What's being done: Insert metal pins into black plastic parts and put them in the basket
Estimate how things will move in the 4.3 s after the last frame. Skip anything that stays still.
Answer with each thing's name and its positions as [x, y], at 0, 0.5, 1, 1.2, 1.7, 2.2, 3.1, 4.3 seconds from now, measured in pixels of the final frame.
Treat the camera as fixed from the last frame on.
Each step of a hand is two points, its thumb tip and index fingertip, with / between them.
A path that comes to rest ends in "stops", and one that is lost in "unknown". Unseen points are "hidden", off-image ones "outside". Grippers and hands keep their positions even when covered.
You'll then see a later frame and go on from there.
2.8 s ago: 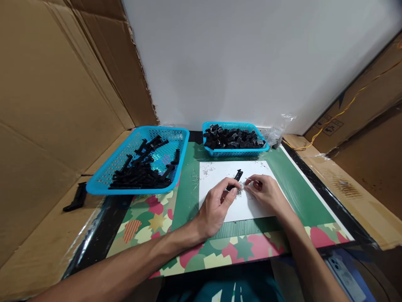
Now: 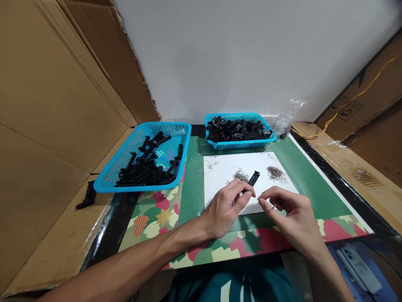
black plastic part: [251, 181] [255, 184] [257, 186] [257, 185] [256, 192] [255, 184] [244, 171] [252, 187]
thin metal rod tool: [273, 208] [268, 220] [269, 221] [268, 220] [267, 213] [271, 210] hidden [268, 214]
left hand: [252, 192]/[255, 199] [252, 195]/[254, 173] [252, 198]/[260, 176] [253, 198]/[262, 177] [250, 188]/[261, 189] [253, 196]/[248, 195] [247, 185]/[247, 186] [256, 202]/[256, 203]
right hand: [261, 199]/[261, 205] [263, 199]/[254, 205] [264, 200]/[254, 207] [261, 200]/[254, 206] [261, 197]/[254, 199] [260, 200]/[253, 198] [252, 206]/[249, 208] [260, 204]/[262, 206]

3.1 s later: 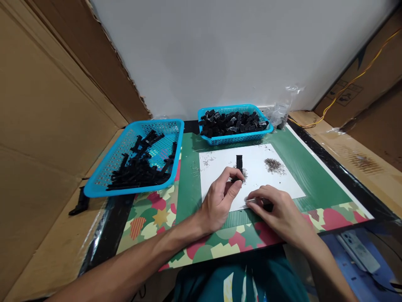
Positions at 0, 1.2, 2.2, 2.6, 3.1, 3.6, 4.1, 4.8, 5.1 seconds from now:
black plastic part: [239, 166] [249, 181] [247, 176] [254, 183] [256, 186] [260, 189] [254, 191] [250, 196] [248, 196]
thin metal rod tool: hidden [265, 208] [275, 216] [275, 225] [280, 225] [279, 217] [281, 200] hidden hidden
left hand: [243, 181]/[242, 181] [253, 197]/[253, 198] [246, 191]/[245, 178] [251, 199]/[255, 173] [251, 201]/[260, 176] [249, 194]/[259, 177] [252, 197]/[247, 191] [246, 200]/[248, 195] [246, 199]/[249, 194]
right hand: [250, 201]/[247, 203] [257, 198]/[258, 201] [261, 196]/[260, 197] [261, 199]/[255, 202] [261, 201]/[256, 207] [264, 195]/[255, 198] [264, 194]/[256, 186] [255, 185]/[258, 189] [250, 186]/[254, 191]

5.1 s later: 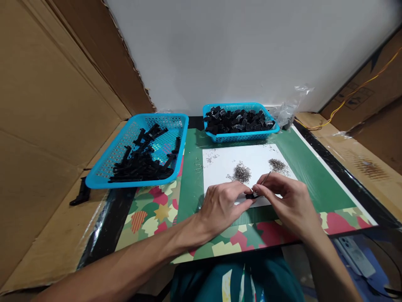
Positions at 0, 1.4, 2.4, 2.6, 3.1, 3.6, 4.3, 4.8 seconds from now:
black plastic part: [252, 195] [248, 169] [247, 176] [245, 178] [250, 174] [221, 102] hidden hidden
thin metal rod tool: hidden [263, 182] [265, 185] [266, 185] [265, 190] [264, 186] [265, 188] [268, 191]
left hand: [249, 199]/[252, 194] [243, 180]/[244, 176] [248, 184]/[248, 179] [249, 185]/[248, 180] [247, 182]/[244, 179] [226, 99]/[220, 101] [222, 97]/[218, 105] [175, 136]/[171, 136]
right hand: [255, 185]/[258, 191] [259, 182]/[257, 186] [262, 185]/[265, 194] [264, 184]/[265, 193] [267, 187]/[264, 192] [263, 185]/[261, 193] [266, 187]/[262, 193] [269, 194]/[264, 199]

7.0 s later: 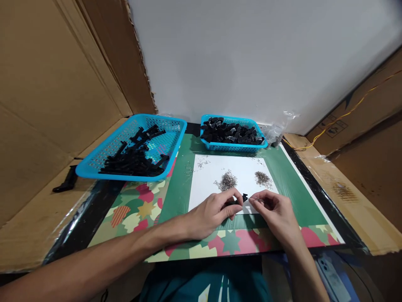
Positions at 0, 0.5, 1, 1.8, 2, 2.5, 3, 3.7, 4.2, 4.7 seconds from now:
thin metal rod tool: [252, 199] [251, 200] [251, 199] [252, 200] [252, 201] [252, 202] [278, 194] [256, 205] [260, 212] [267, 197]
left hand: [244, 207]/[242, 209] [246, 213]/[247, 207] [246, 211]/[246, 211] [246, 208]/[248, 208] [245, 210]/[246, 210] [244, 213]/[246, 210] [246, 216]/[247, 209] stops
right hand: [250, 198]/[250, 202] [248, 199]/[251, 206] [247, 198]/[252, 207] [247, 195]/[250, 205] [245, 198]/[251, 209] [249, 201]/[248, 206] [265, 191]/[259, 192] [265, 202]/[262, 205] [264, 215]/[266, 220] [268, 195]/[271, 198]

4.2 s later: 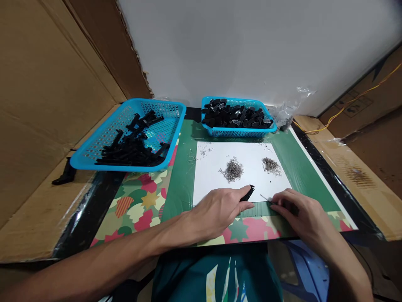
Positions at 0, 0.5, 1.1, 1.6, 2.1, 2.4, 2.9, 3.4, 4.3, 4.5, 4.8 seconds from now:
black plastic part: [247, 194] [247, 194] [248, 195] [248, 195] [249, 195] [249, 194] [249, 192] [242, 191] [244, 191] [244, 191] [245, 183]
thin metal rod tool: [266, 199] [275, 184] [274, 176] [267, 183] [271, 181] [270, 182] [269, 183] [277, 181] [288, 178] [289, 180] [290, 184]
right hand: [271, 202]/[272, 207] [276, 183]/[279, 185] [274, 186]/[275, 179] [264, 187]/[267, 190] [260, 185]/[267, 185] [259, 185]/[265, 185] [256, 184]/[263, 187] [284, 172]/[283, 175] [281, 177]/[281, 180] [281, 178]/[281, 181] [280, 183]/[281, 186]

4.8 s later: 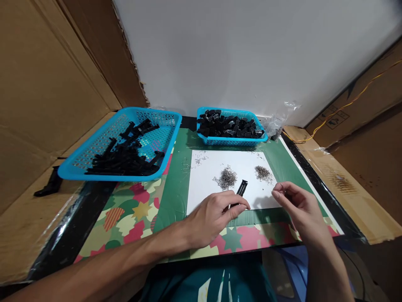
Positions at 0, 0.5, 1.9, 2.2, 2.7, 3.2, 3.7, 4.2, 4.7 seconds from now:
black plastic part: [239, 192] [235, 187] [215, 164] [216, 165] [219, 167] [234, 183] [231, 181] stops
thin metal rod tool: [282, 192] [264, 210] [240, 186] [242, 183] [241, 187] [245, 193] [251, 201] [253, 201] [255, 201]
left hand: [247, 205]/[251, 212] [246, 201]/[244, 208] [224, 172]/[227, 176] [225, 176]/[229, 180] [227, 179]/[231, 184] [242, 195]/[244, 199] [239, 190]/[238, 200] [242, 194]/[239, 200] [240, 194]/[238, 199]
right hand: [272, 191]/[274, 194] [247, 201]/[244, 203] [234, 187]/[235, 191] [239, 185]/[236, 188] [240, 189]/[239, 192] [243, 195]/[244, 196] [240, 197]/[236, 190] [244, 194]/[242, 198] [241, 195]/[239, 196]

